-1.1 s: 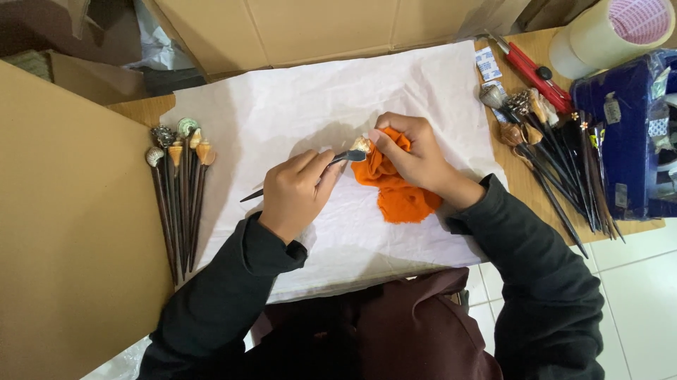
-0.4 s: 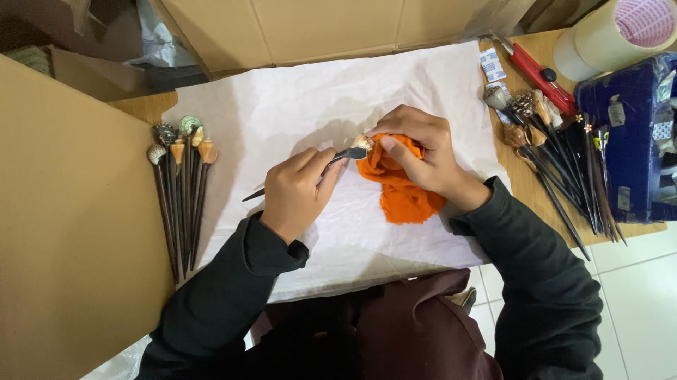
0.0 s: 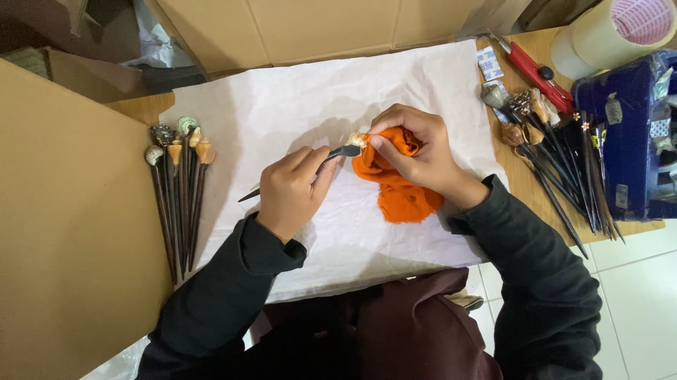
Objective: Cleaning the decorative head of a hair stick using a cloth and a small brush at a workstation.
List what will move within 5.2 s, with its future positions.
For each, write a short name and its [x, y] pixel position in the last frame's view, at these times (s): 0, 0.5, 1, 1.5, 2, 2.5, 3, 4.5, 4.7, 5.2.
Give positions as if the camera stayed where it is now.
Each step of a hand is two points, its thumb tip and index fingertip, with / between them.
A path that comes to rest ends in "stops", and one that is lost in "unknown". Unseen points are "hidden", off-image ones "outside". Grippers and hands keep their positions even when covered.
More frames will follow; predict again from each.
dark hair stick with shell head: [336, 153] [335, 152] [332, 150] [338, 156] [339, 157] [333, 158] [316, 175] [324, 187] [325, 187] [326, 161]
orange cloth: [396, 182] [395, 180] [393, 178] [393, 187] [397, 186] [390, 191] [385, 188] [377, 175] [369, 175] [396, 182]
left hand: [336, 159]/[330, 153] [333, 156]/[328, 151] [331, 153]/[327, 146] [340, 160]/[336, 153] [345, 162]/[337, 153] [340, 162]/[336, 154] [344, 168]/[343, 162] [338, 173]/[330, 170] [339, 174]/[329, 172] [331, 175]/[313, 140]
right hand: [373, 138]/[372, 134] [370, 133]/[369, 135] [371, 131]/[370, 130] [357, 154]/[356, 140] [363, 151]/[364, 136] [357, 163]/[351, 160] [353, 156]/[352, 152] [362, 166]/[359, 146] [343, 179]/[342, 147] [362, 157]/[353, 143]

